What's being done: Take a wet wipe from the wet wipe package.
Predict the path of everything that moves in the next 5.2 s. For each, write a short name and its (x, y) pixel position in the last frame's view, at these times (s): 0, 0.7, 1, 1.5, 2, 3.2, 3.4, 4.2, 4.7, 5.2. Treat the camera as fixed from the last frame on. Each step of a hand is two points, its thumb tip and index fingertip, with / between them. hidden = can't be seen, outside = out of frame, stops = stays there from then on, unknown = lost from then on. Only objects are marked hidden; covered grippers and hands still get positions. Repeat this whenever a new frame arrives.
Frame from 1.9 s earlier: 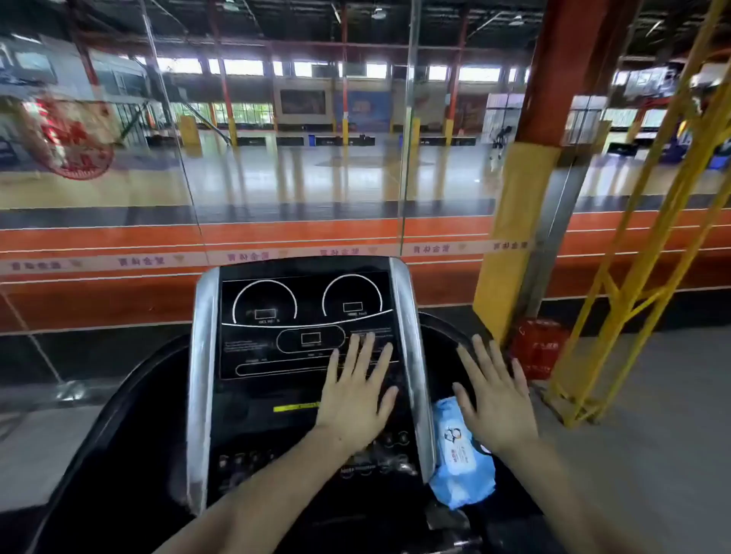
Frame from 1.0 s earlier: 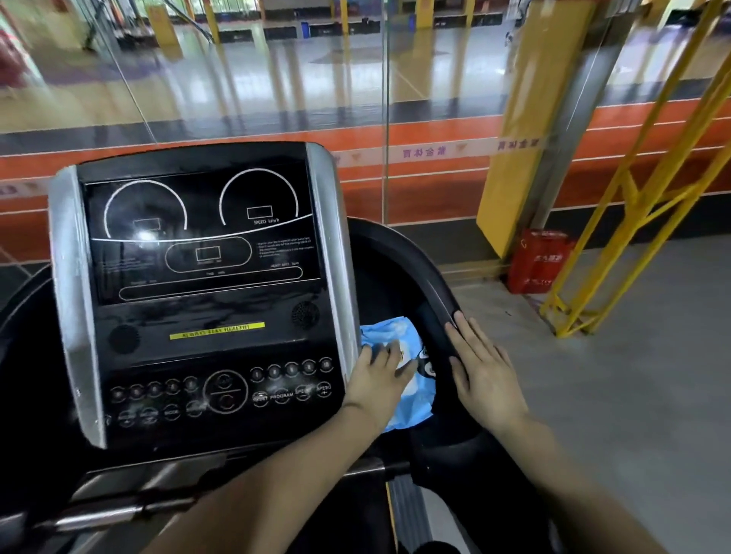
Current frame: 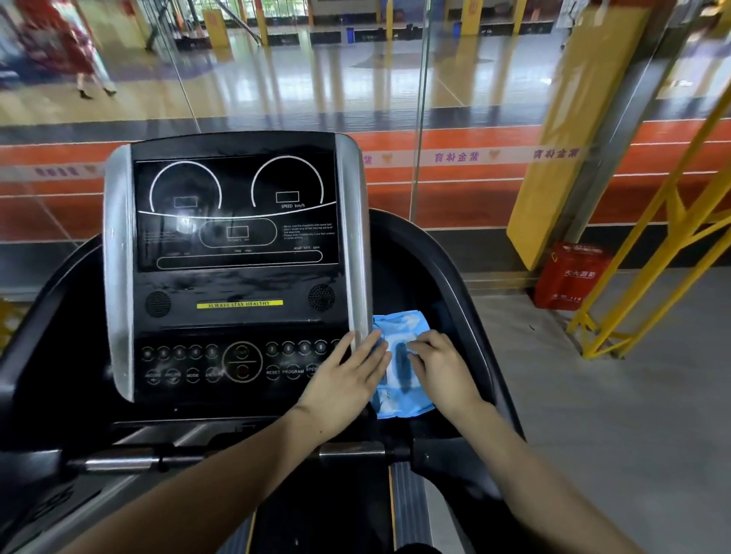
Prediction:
right hand: (416, 359)/(411, 352) (421, 374)/(418, 380) (408, 369)/(405, 367) (419, 360)/(413, 356) (422, 390)/(419, 368) (408, 356)/(412, 362) (408, 355)/(410, 357) (440, 335)/(441, 343) (431, 383)/(399, 375) (431, 375)/(405, 342)

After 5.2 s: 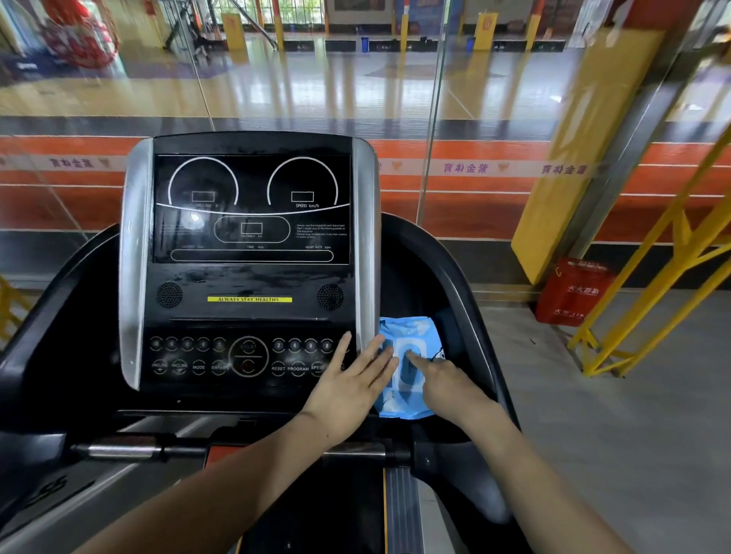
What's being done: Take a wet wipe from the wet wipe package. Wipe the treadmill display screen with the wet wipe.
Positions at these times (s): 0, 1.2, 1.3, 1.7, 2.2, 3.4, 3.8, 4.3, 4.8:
blue wet wipe package: (408, 367) (405, 347) stops
white wet wipe: hidden (404, 330) (395, 321) (361, 294) (307, 285) (226, 199) (222, 196) (205, 208) (215, 220)
left hand: (364, 388)/(392, 351) (398, 335)/(400, 313) (384, 320)/(383, 304) (352, 270)/(353, 244) (302, 246)/(308, 208) (175, 206)/(174, 182) (195, 210)/(189, 180) (188, 188)/(183, 189) (204, 184)/(199, 187)
right hand: (435, 380)/(410, 346) (421, 309)/(421, 303) (412, 301)/(412, 294) (390, 276)/(380, 269) (329, 268)/(326, 278) (239, 155)/(235, 140) (229, 152)/(225, 144) (216, 203)/(220, 204) (224, 215)/(227, 222)

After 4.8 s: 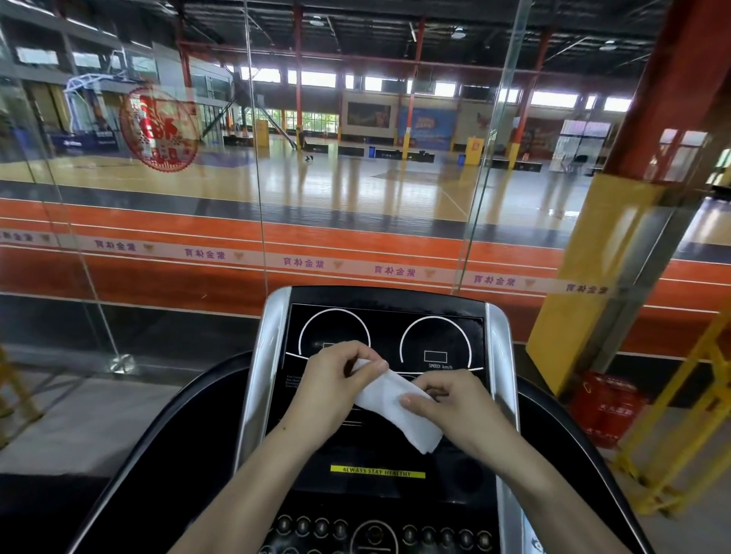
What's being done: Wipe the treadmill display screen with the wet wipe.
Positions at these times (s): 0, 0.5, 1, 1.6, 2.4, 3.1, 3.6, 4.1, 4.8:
white wet wipe: (396, 406) (412, 379) (397, 366) (355, 324) (316, 316) (321, 315) (359, 322) (396, 323) (465, 333)
left hand: (384, 363)/(385, 370) (408, 392)/(410, 386) (380, 392)/(383, 367) (286, 357)/(284, 325) (269, 360)/(273, 315) (270, 361)/(273, 316) (275, 361)/(273, 316) (282, 353)/(284, 313) (323, 340)/(329, 309)
right hand: (401, 397)/(406, 407) (422, 378)/(406, 362) (412, 355)/(401, 347) (334, 349)/(347, 320) (294, 350)/(305, 314) (316, 351)/(312, 313) (345, 359)/(352, 317) (378, 356)/(389, 318) (442, 356)/(462, 324)

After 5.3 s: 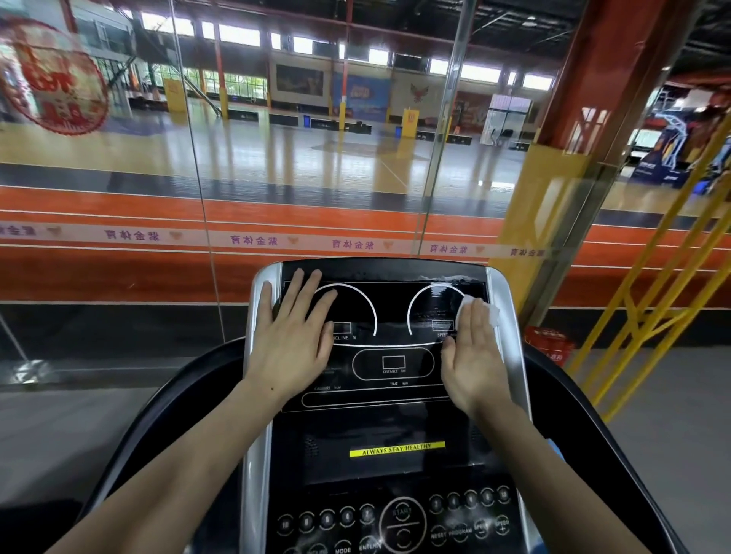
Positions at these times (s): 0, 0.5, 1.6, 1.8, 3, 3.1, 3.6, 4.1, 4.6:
white wet wipe: (476, 312) (411, 319) (400, 332) (408, 325) (322, 315) (311, 300) (304, 310) (304, 336) (378, 335)
left hand: (327, 322)/(326, 290) (326, 321)/(327, 287) (299, 335)/(298, 301) (281, 346)/(281, 312) (260, 366)/(263, 318) stops
right hand: (451, 337)/(470, 303) (386, 354)/(398, 313) (383, 364)/(392, 324) (381, 355)/(397, 319) (313, 356)/(312, 315) (303, 339)/(303, 299) (300, 354)/(295, 311) (297, 383)/(292, 336) (357, 371)/(365, 331)

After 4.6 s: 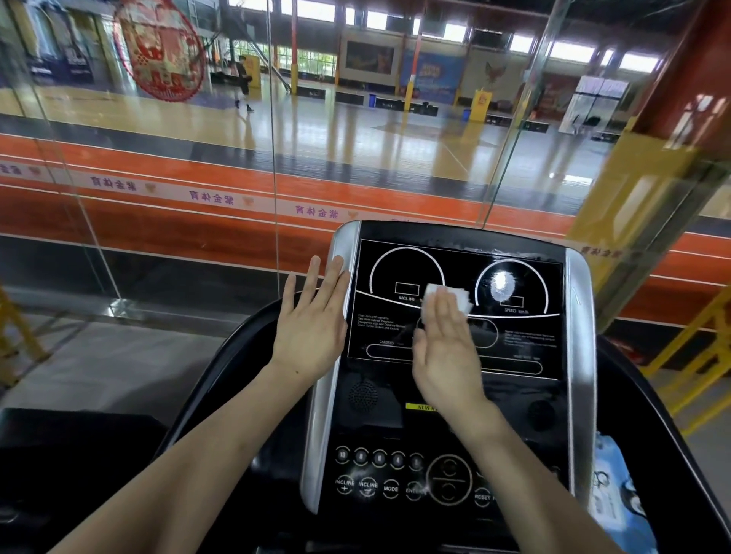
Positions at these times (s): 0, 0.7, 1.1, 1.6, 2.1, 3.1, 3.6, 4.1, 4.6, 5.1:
white wet wipe: (445, 300) (450, 311) (491, 315) (545, 290) (544, 340) (545, 354) (531, 356) (494, 344) (451, 321) (399, 302)
left hand: (338, 312)/(341, 270) (384, 312)/(389, 272) (392, 311)/(394, 276) (390, 313)/(391, 281) (387, 313)/(388, 282) (386, 314)/(387, 285) (383, 313)/(386, 285) (351, 328)/(355, 291) (335, 339)/(338, 288) (328, 339)/(336, 292)
right hand: (422, 331)/(433, 295) (436, 341)/(441, 305) (465, 342)/(481, 308) (523, 306)/(543, 282) (513, 364)/(536, 331) (516, 381)/(537, 347) (501, 382)/(525, 349) (462, 374)/(485, 338) (426, 354)/(444, 316) (387, 342)/(390, 300)

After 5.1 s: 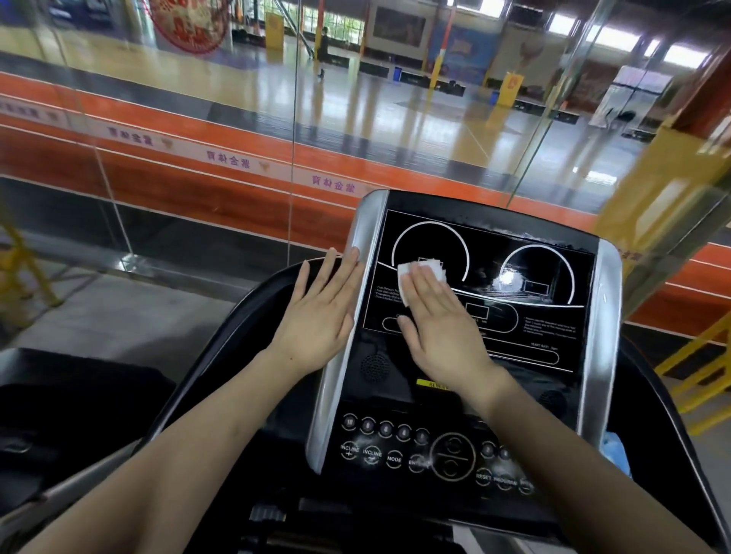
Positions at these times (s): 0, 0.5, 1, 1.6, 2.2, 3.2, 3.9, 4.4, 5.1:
white wet wipe: (420, 278) (383, 313) (402, 221) (387, 319) (432, 240) (463, 255) (495, 266) (489, 330) (546, 259)
left hand: (345, 307)/(357, 261) (346, 304)/(355, 260) (347, 304)/(355, 258) (347, 305)/(355, 259) (352, 305)/(357, 260) (385, 298)/(385, 255) (419, 304)/(422, 265) (438, 312)/(442, 274) (468, 314)/(470, 278)
right hand: (404, 316)/(411, 275) (397, 346)/(374, 311) (400, 260)/(393, 216) (398, 360)/(381, 319) (420, 285)/(422, 242) (442, 295)/(452, 253) (482, 302)/(487, 260) (474, 373)/(480, 325) (523, 293)/(534, 254)

